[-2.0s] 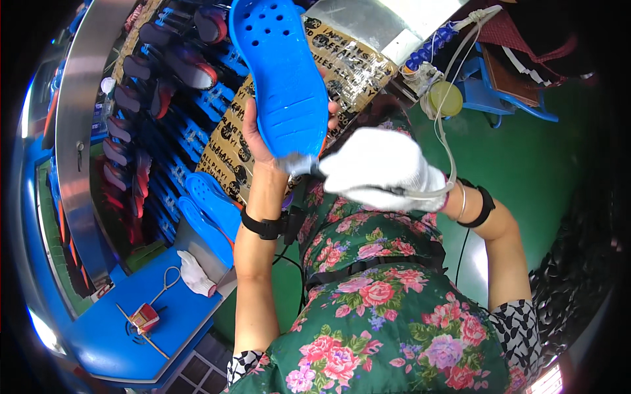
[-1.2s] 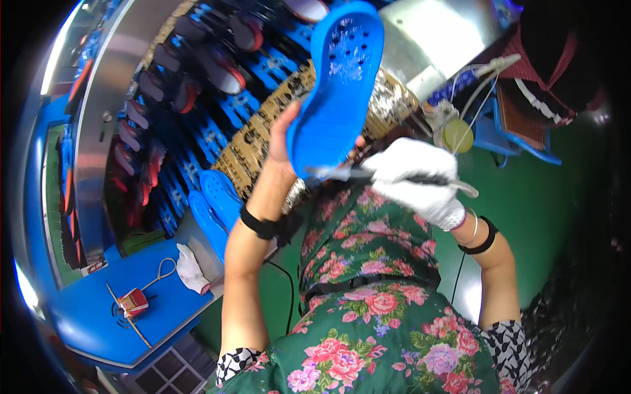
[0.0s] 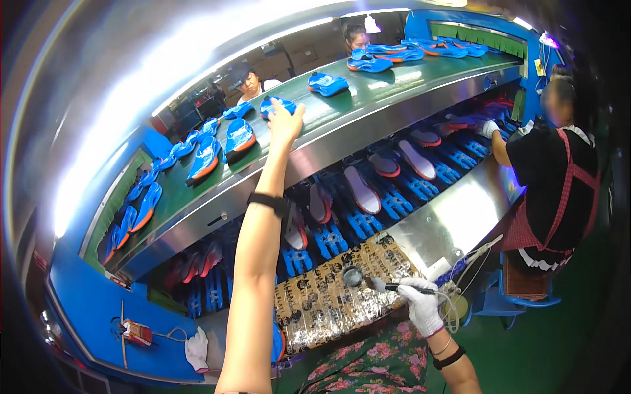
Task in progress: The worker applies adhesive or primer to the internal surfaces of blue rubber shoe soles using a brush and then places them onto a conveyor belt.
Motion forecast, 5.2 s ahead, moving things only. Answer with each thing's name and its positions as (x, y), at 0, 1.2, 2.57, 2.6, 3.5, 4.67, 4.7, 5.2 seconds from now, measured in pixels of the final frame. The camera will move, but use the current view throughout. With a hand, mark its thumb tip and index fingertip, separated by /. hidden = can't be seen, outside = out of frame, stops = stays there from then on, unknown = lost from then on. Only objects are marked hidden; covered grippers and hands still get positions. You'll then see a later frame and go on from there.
adhesive brush with feed tube: (394, 287) (380, 286) (363, 312) (369, 307) (369, 326) (372, 328) (371, 329) (395, 302)
blue rubber shoe sole: (278, 106) (360, 284) (351, 297) (351, 299) (348, 283) (371, 286) (369, 286) (352, 294)
left hand: (304, 105)/(269, 98) (343, 292)/(362, 280) (320, 293)/(351, 285) (319, 292)/(352, 285) (317, 280)/(358, 284) (344, 258)/(384, 284) (346, 258)/(383, 284) (320, 289)/(349, 285)
right hand: (401, 290)/(401, 283) (387, 297)/(390, 288) (372, 320)/(371, 312) (376, 318)/(376, 311) (375, 333)/(378, 328) (378, 340)/(376, 336) (377, 341)/(376, 336) (406, 303)/(403, 296)

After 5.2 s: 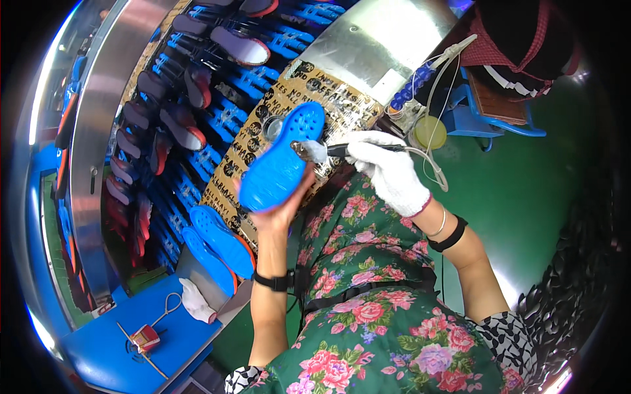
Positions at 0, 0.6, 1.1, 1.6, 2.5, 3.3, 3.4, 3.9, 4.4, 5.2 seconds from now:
adhesive brush with feed tube: (340, 150) (308, 132) (307, 138) (300, 183) (315, 214) (317, 201) (314, 209) (318, 169) (326, 137) (339, 130)
blue rubber shoe sole: (282, 160) (310, 165) (301, 162) (271, 142) (269, 133) (284, 125) (278, 124) (274, 143) (48, 94) (66, 90)
left hand: (242, 175)/(275, 148) (273, 178)/(328, 152) (281, 177)/(312, 152) (246, 169)/(295, 123) (237, 155)/(297, 115) (243, 148)/(307, 119) (241, 150)/(296, 118) (238, 162)/(290, 130) (41, 134)/(62, 74) outside/(111, 6)
right hand: (356, 148)/(349, 138) (331, 149)/(324, 132) (328, 169)/(320, 155) (326, 198)/(318, 189) (335, 221)/(329, 214) (336, 212)/(335, 208) (332, 212)/(329, 203) (340, 165)/(333, 156) (340, 135)/(335, 124) (351, 126)/(347, 119)

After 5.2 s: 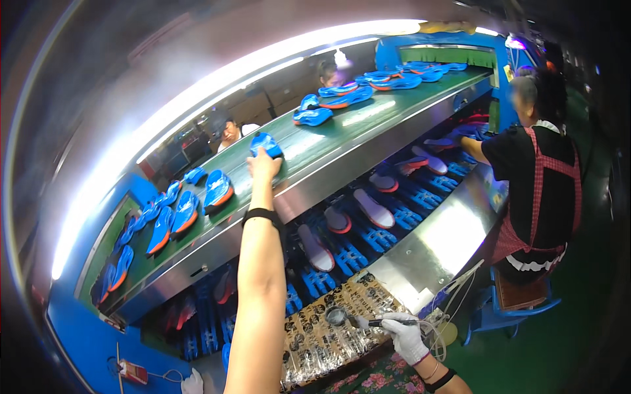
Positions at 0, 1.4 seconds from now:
adhesive brush with feed tube: (377, 323) (349, 319)
blue rubber shoe sole: (266, 147) (348, 337)
left hand: (279, 160)/(262, 148) (314, 324)/(344, 312)
right hand: (385, 322)/(384, 317) (359, 329)/(360, 321)

